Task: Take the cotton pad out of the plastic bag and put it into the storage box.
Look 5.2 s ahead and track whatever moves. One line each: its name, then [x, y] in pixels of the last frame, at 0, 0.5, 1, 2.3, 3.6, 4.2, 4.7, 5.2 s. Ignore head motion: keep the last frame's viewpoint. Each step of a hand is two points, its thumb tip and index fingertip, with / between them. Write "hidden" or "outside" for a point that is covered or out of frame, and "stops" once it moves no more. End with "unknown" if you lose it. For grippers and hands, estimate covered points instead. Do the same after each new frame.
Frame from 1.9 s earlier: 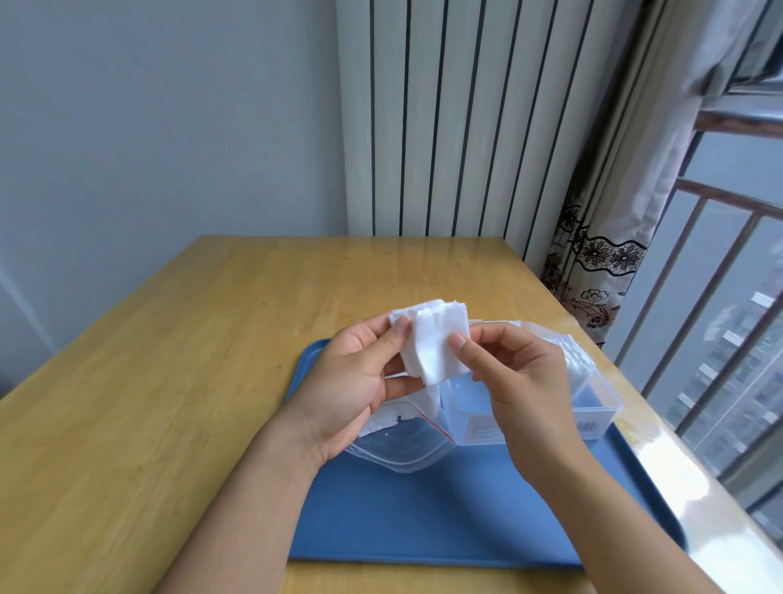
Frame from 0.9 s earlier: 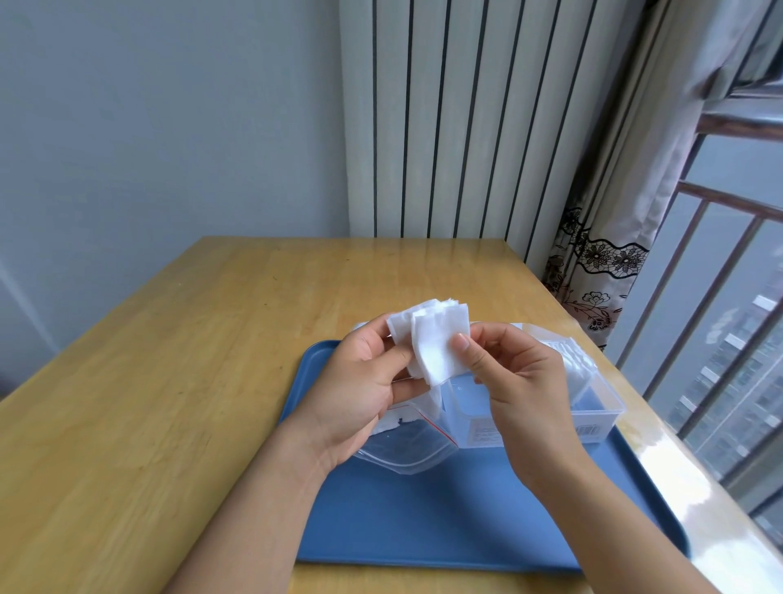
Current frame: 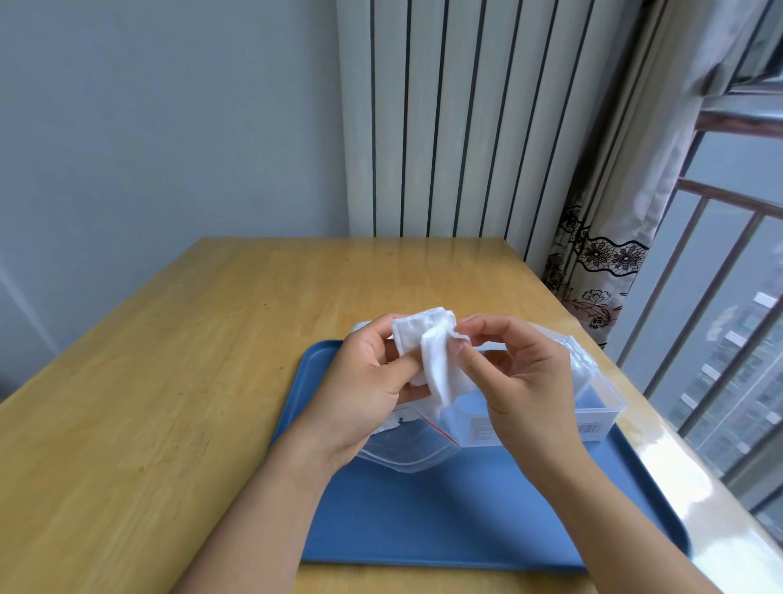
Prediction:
stack of white cotton pads: [434, 350] [424, 349] [425, 353] [448, 343] [442, 353] [463, 358] [458, 361] [494, 353]
left hand: [441, 347]/[447, 327] [433, 350]/[431, 326] [443, 339]/[430, 336] [419, 330]/[467, 325] [451, 359]/[460, 340] [468, 371]/[485, 344] [474, 360]/[464, 314] [481, 405]/[474, 384]
right hand: [454, 345]/[459, 337] [436, 350]/[444, 343] [437, 358]/[441, 342] [443, 348]/[459, 328] [445, 354]/[456, 325] [447, 350]/[437, 304] [463, 363]/[465, 359] [504, 339]/[540, 364]

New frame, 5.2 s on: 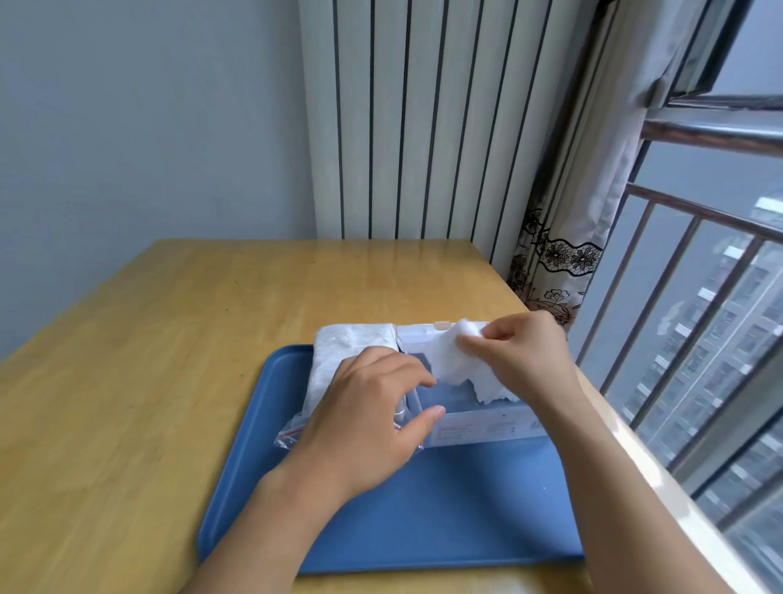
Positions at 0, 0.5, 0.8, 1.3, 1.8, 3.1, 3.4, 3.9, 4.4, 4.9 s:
stack of white cotton pads: [455, 354] [475, 370] [470, 376] [470, 376] [470, 376] hidden hidden hidden hidden hidden
stack of white cotton pads: hidden hidden hidden hidden hidden [372, 416] [372, 415] [373, 404] [411, 362] [409, 351]
clear zip plastic bag: [338, 358] [338, 358] [338, 358] [338, 358] [350, 386] [349, 386] [342, 387] [333, 379] [317, 376] [317, 376]
left hand: [442, 406]/[436, 385] [441, 416]/[437, 397] [441, 419]/[441, 398] [415, 360]/[422, 341] [330, 333]/[324, 347] [347, 406]/[335, 353] [345, 407]/[335, 342] [331, 385]/[305, 320] [433, 365]/[410, 298] [426, 346]/[390, 289]
right hand: [466, 340]/[499, 363] [479, 351]/[498, 345] [463, 328]/[463, 353] [440, 340]/[433, 351] [388, 435]/[381, 443] [422, 454]/[401, 399] [418, 436]/[396, 396] [372, 426]/[377, 404] [402, 381]/[405, 310] [408, 365]/[403, 297]

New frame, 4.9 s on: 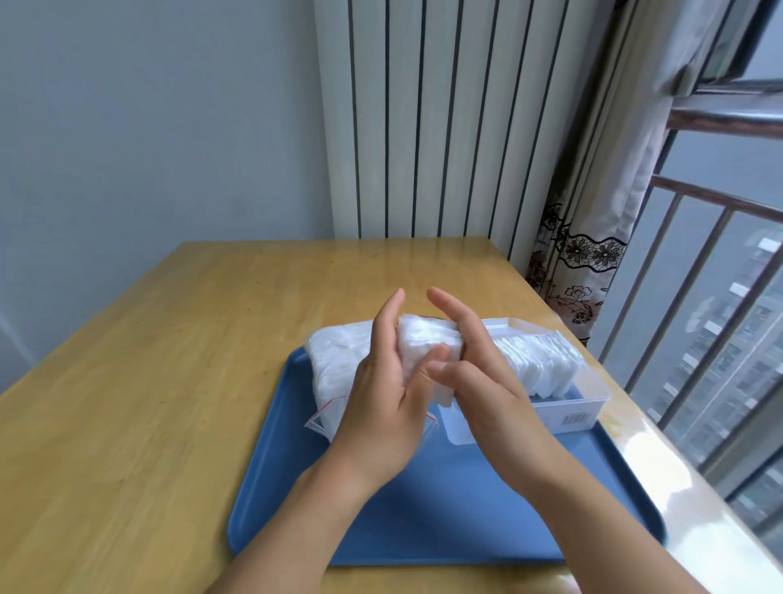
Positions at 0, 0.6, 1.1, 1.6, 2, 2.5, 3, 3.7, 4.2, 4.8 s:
stack of white cotton pads: [429, 349] [435, 371] [500, 327] [481, 368] [480, 373] [477, 369] [477, 369] [477, 369] [477, 369] hidden
stack of white cotton pads: hidden hidden hidden hidden hidden hidden hidden hidden [382, 403] [428, 341]
clear zip plastic bag: [340, 371] [340, 371] [340, 371] [340, 371] [340, 371] [340, 371] [349, 385] [350, 383] [352, 383] [317, 359]
left hand: [446, 344]/[410, 288] [464, 367]/[434, 312] [438, 348]/[432, 324] [471, 395]/[467, 406] [475, 400]/[469, 410] [311, 298]/[310, 293] [322, 338]/[329, 344] [354, 348]/[333, 338] [367, 365]/[332, 321] [441, 347]/[414, 287]
right hand: [429, 363]/[423, 295] [439, 338]/[420, 349] [505, 315]/[523, 316] [488, 356]/[504, 368] [469, 347]/[496, 358] [403, 406]/[395, 422] [363, 420]/[348, 363] [364, 424]/[347, 396] [366, 413]/[370, 402] [428, 355]/[415, 311]

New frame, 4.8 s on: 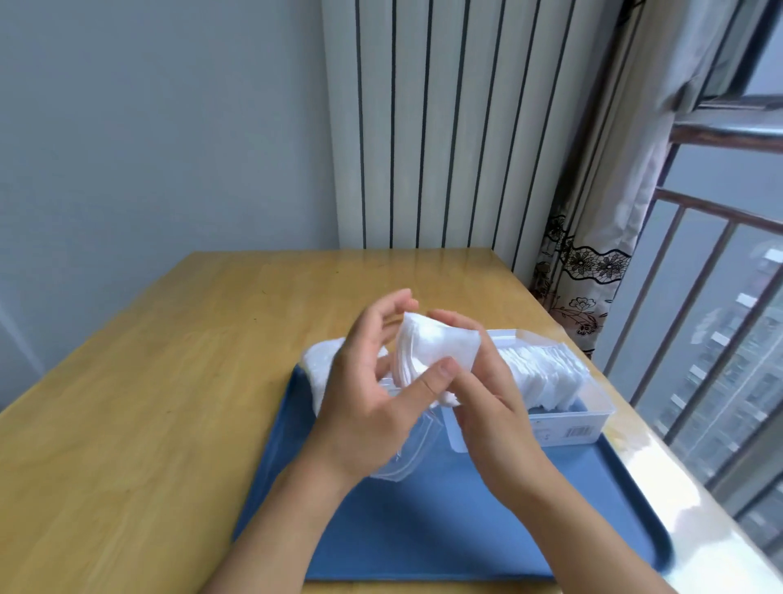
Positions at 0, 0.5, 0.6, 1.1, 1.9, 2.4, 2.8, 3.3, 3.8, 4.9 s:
stack of white cotton pads: [434, 354] [429, 348] [433, 354] [424, 354] [426, 356] [421, 353] [442, 375] [445, 375] [483, 340] [461, 375]
left hand: [448, 361]/[421, 301] [418, 357]/[427, 341] [423, 361]/[432, 349] [416, 351]/[439, 336] [411, 348]/[437, 343] [420, 345]/[440, 333] [466, 397]/[468, 360] [459, 379]/[457, 370] [481, 441]/[470, 401] [475, 444]/[471, 443]
right hand: [434, 368]/[422, 324] [430, 390]/[457, 288] [429, 398]/[434, 305] [426, 368]/[425, 351] [450, 352]/[449, 361] [416, 391]/[424, 374] [424, 415]/[419, 331] [445, 371]/[437, 357] [487, 331]/[500, 324] [461, 375]/[479, 358]

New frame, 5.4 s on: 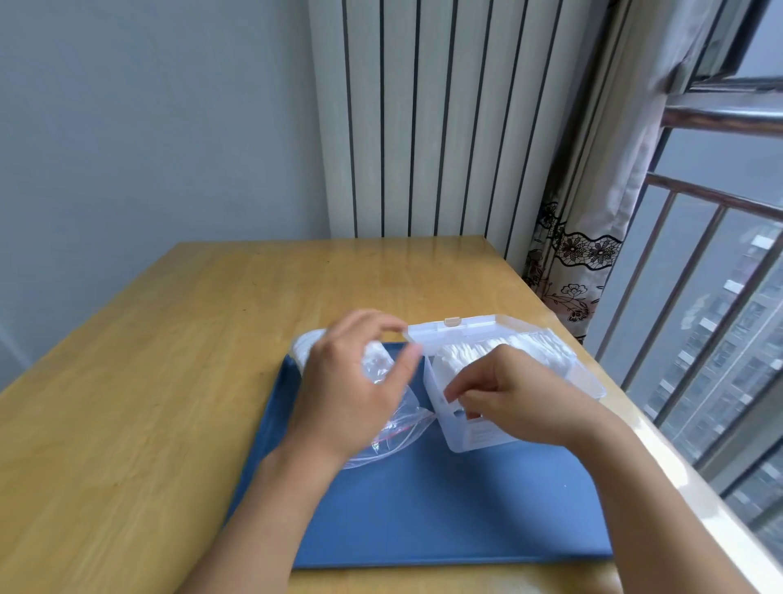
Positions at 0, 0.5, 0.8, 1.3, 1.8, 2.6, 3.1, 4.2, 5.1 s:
stack of white cotton pads: hidden hidden hidden hidden hidden [386, 408] [414, 364] [417, 366] [453, 354]
clear zip plastic bag: [389, 398] [363, 395] [356, 391] [357, 392] [360, 389] [353, 390] [326, 373] stops
left hand: [416, 346]/[408, 333] [339, 393]/[328, 328] [341, 395]/[323, 337] [344, 390]/[343, 351] [356, 395]/[349, 354] [346, 393]/[345, 342] [371, 333]/[369, 274] [445, 383]/[443, 348] [481, 417]/[426, 313]
right hand: [468, 397]/[446, 410] [464, 395]/[459, 414] [424, 448]/[384, 464] [403, 405]/[369, 371] [407, 422]/[380, 343] [418, 404]/[393, 393] [422, 377]/[416, 342] [394, 387]/[389, 316] [446, 346]/[461, 358]

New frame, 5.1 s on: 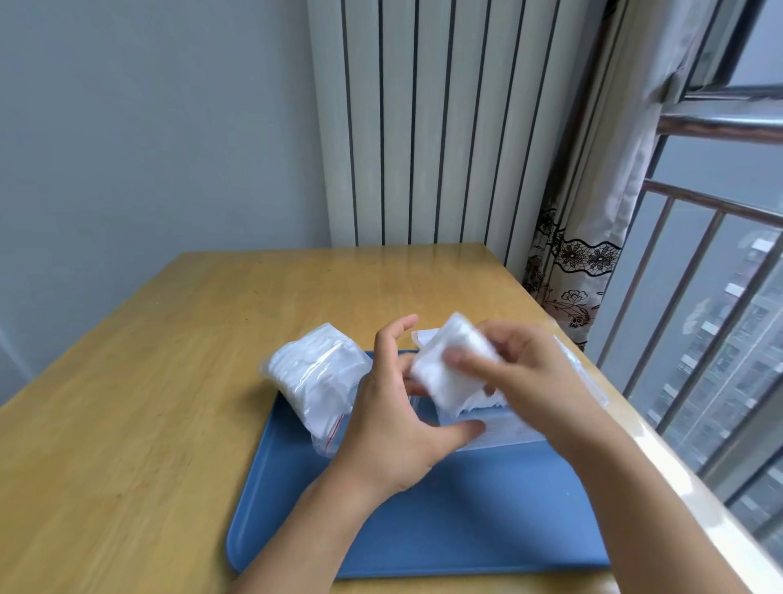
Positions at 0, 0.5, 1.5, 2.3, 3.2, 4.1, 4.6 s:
stack of white cotton pads: [454, 363] [454, 351] [445, 375] [441, 381] [440, 372] [440, 363] hidden
clear storage box with hinged lid: [500, 408] [506, 406] [498, 389] [498, 388] [503, 390] [498, 383] [491, 405]
left hand: [482, 425]/[427, 322] [483, 422]/[458, 406] [495, 454]/[486, 444] [495, 460]/[485, 452] [485, 434]/[473, 416] [482, 406]/[459, 407] [441, 358]/[436, 385]
right hand: [446, 355]/[462, 366] [452, 333]/[447, 360] [440, 385]/[468, 394] [451, 399]/[471, 410] [450, 365]/[437, 361] [472, 396]/[455, 413] [461, 379]/[437, 387]

